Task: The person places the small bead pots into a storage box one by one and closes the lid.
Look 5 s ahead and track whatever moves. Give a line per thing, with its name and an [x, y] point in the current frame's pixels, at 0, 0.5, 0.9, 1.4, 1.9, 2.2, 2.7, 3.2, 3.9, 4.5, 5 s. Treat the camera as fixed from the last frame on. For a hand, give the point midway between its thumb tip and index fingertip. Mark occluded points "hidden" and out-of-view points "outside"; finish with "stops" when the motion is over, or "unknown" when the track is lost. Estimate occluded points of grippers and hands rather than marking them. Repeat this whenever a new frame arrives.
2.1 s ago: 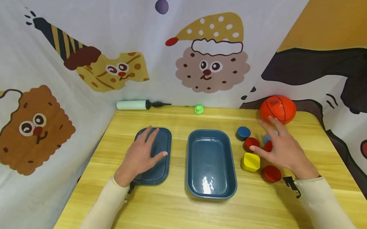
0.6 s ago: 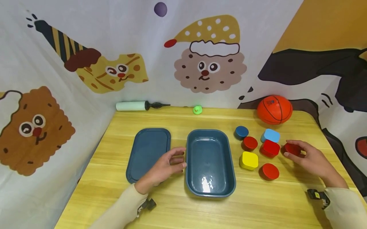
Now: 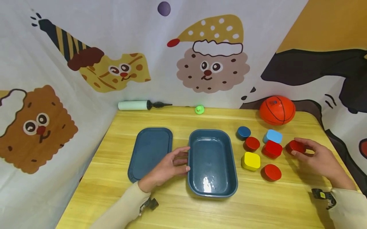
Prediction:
round red bead pot: [296, 148] [293, 142] [273, 142] [243, 145] [217, 164] [205, 177] [199, 183] stops
right hand: [295, 146] [292, 141] [273, 140] [243, 145] [215, 165] [203, 179] [198, 185] [210, 166] [259, 136] [273, 132] [273, 134]

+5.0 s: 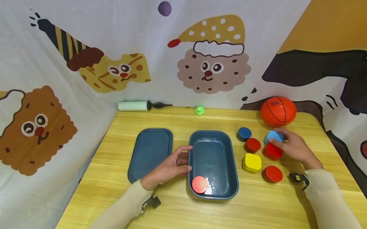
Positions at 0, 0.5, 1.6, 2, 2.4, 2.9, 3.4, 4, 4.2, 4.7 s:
square light blue bead pot: [274, 137] [276, 138] [275, 137] [260, 137] [243, 143] [224, 158] [217, 178] [217, 182] stops
right hand: [274, 135] [274, 135] [273, 134] [257, 137] [239, 144] [219, 162] [212, 182] [215, 177] [224, 164] [256, 146]

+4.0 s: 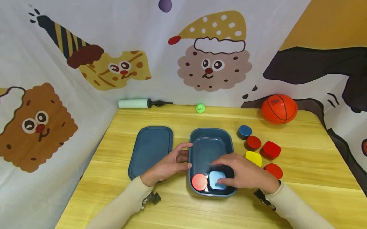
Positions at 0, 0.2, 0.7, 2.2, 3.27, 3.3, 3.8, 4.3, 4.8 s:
square red bead pot: [271, 150] [271, 150] [271, 150] [274, 144] [221, 146] [220, 147] [201, 159] [199, 165] [199, 165]
right hand: [215, 175] [225, 162] [256, 144] [276, 143] [222, 148] [220, 148] [201, 160] [197, 166] [200, 160]

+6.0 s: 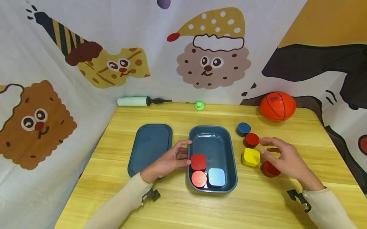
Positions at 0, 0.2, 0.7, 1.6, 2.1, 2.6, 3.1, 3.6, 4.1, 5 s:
round red bead pot: [270, 169] [270, 169] [271, 168] [272, 164] [264, 150] [241, 143] [221, 148] [213, 159] [214, 161] [214, 162]
right hand: [261, 147] [267, 151] [268, 163] [269, 164] [262, 150] [239, 144] [218, 150] [209, 161] [210, 161] [240, 134]

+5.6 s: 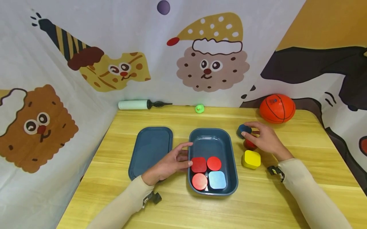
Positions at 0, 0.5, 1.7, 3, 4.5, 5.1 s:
round blue bead pot: [244, 131] [245, 131] [239, 128] [199, 148] [198, 152] [198, 152]
right hand: [245, 129] [245, 130] [240, 128] [197, 150] [230, 132] [250, 142]

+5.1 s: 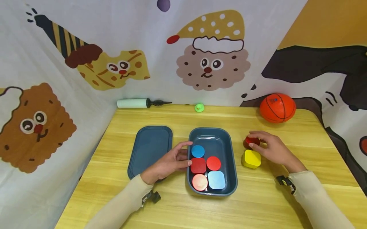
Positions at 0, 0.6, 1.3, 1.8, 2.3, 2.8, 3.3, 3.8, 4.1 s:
round red bead pot: [252, 142] [251, 141] [249, 138] [242, 135] [227, 137] [212, 143] [211, 149] stops
right hand: [250, 141] [253, 143] [251, 139] [244, 136] [227, 137] [211, 144] [209, 151] [210, 148] [219, 143]

